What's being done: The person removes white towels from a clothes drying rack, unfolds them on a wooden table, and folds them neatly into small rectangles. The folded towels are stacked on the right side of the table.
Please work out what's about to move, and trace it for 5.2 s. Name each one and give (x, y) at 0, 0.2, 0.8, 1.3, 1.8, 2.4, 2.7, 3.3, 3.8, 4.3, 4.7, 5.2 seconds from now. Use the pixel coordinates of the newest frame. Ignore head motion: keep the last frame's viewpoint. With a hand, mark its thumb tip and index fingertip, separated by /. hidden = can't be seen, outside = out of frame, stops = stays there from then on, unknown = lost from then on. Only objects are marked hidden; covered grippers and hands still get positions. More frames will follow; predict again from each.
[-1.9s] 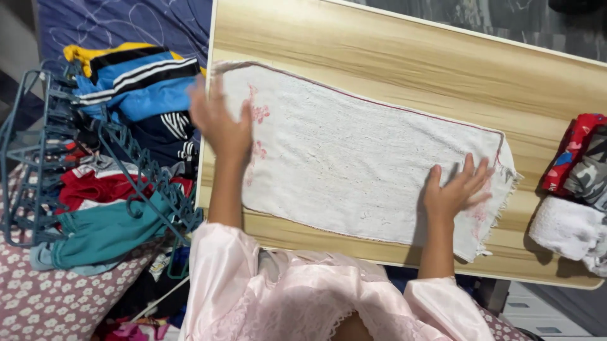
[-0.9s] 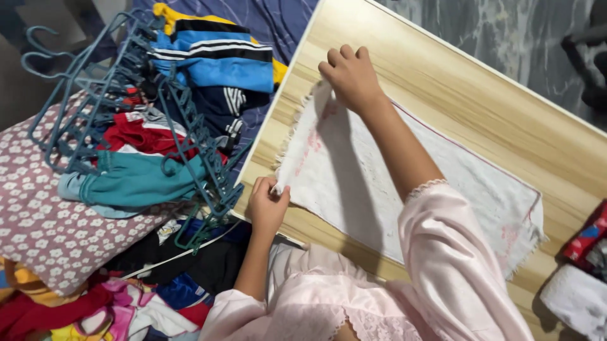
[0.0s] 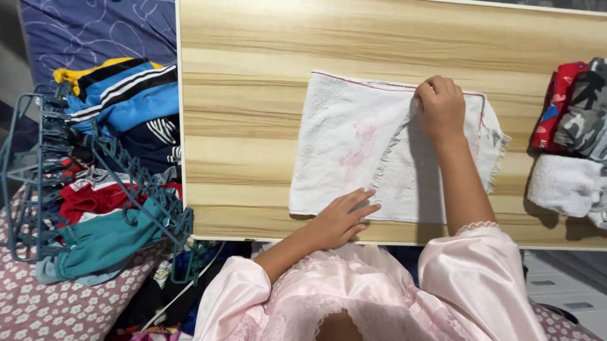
white fringed towel with pink print: (394, 152) (395, 151) (394, 152) (389, 152) (390, 152) (391, 149) (387, 152) (384, 142) (397, 154) (455, 160) (457, 153) (450, 156)
left hand: (365, 229)/(378, 206) (329, 204)/(328, 184) (311, 220)/(316, 209) (321, 221)/(323, 217) (319, 222)/(321, 216) (307, 200)/(292, 181) (307, 205)/(295, 185) (305, 199)/(296, 195) (317, 210)/(309, 207) (464, 239)/(457, 226) (453, 203)/(464, 187) (429, 143)/(424, 119)
right hand: (423, 99)/(419, 94) (402, 109)/(398, 95) (371, 178)/(384, 180) (376, 180)/(381, 183) (364, 185)/(372, 185) (379, 193)/(393, 190) (395, 111)/(408, 108) (394, 79)/(397, 53) (337, 103)/(334, 101) (544, 143)/(540, 143) (483, 172)/(506, 155) (501, 152)/(517, 148)

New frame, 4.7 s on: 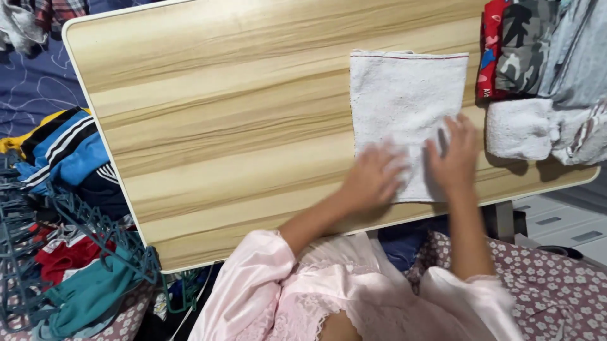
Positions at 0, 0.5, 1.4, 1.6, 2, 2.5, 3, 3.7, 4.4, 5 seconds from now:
white fringed towel with pink print: (408, 123) (403, 126) (370, 137) (362, 131) (360, 134) (400, 130) (405, 127) (412, 131) (403, 131) (322, 102)
left hand: (399, 185)/(406, 166) (362, 127)/(350, 103) (336, 136)/(327, 121) (339, 136)/(333, 122) (336, 136)/(333, 125) (350, 130)/(347, 117) (412, 124)/(429, 90) (408, 105)/(418, 97) (344, 147)/(361, 106) (223, 103)/(168, 32)
right hand: (429, 142)/(448, 119) (446, 115)/(464, 106) (397, 124)/(402, 111) (354, 148)/(370, 127) (372, 126)/(374, 123) (458, 78)/(475, 71) (395, 174)/(422, 159) (384, 189)/(397, 183) (386, 214)/(406, 198) (453, 89)/(456, 59)

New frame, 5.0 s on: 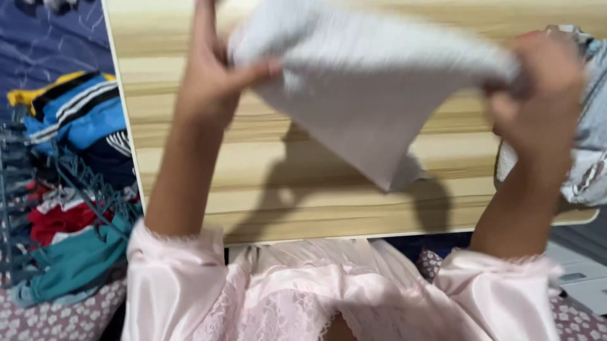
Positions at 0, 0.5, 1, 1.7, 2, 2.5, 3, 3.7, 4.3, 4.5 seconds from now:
white fringed towel with pink print: (365, 85) (350, 106) (320, 117) (317, 76) (313, 62) (303, 45) (309, 85) (299, 102) (313, 115) (314, 122)
left hand: (274, 70)/outside (236, 190)/(238, 184) (274, 218)/(271, 212) (247, 52)/(242, 49) (242, 22)/(238, 21) (266, 63)/(252, 32) (263, 149)/(266, 134) (254, 97)/(244, 75) (284, 125)/(267, 91) (275, 137)/(269, 116)
right hand: (490, 90)/(500, 61) (466, 144)/(470, 144) (397, 211)/(381, 201) (383, 38)/(392, 31) (384, 11)/(391, 6) (328, 58)/(352, 22) (359, 137)/(355, 130) (329, 85)/(333, 62) (350, 118)/(383, 86) (351, 116)/(360, 100)

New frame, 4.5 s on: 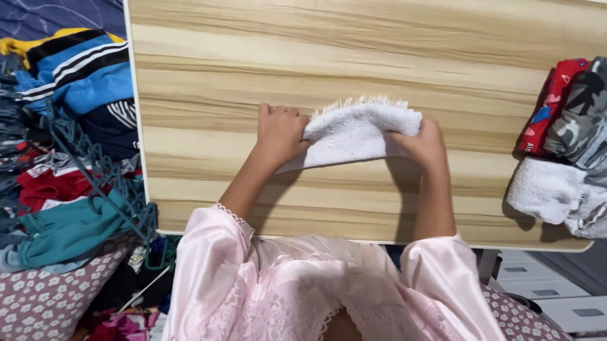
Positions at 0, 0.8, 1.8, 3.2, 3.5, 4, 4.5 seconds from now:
white fringed towel with pink print: (351, 133) (340, 152) (339, 140) (504, 210) outside outside (542, 241)
left hand: (309, 143)/(306, 120) (299, 195)/(305, 173) (321, 190)/(330, 175) (360, 185)/(352, 148) (354, 185)/(349, 157) (343, 181)/(340, 159) (337, 176)/(335, 159)
right hand: (390, 133)/(401, 117) (336, 232)/(329, 215) (355, 189)/(352, 174) (515, 235)/(516, 210) outside (606, 223)/(597, 214) (553, 256)/(546, 243)

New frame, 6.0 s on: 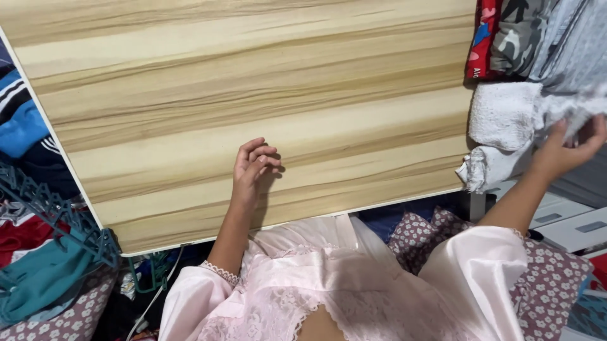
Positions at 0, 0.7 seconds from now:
folded white towel with brown stripes: (575, 118) (604, 170)
right hand: (557, 123)/(600, 110) outside

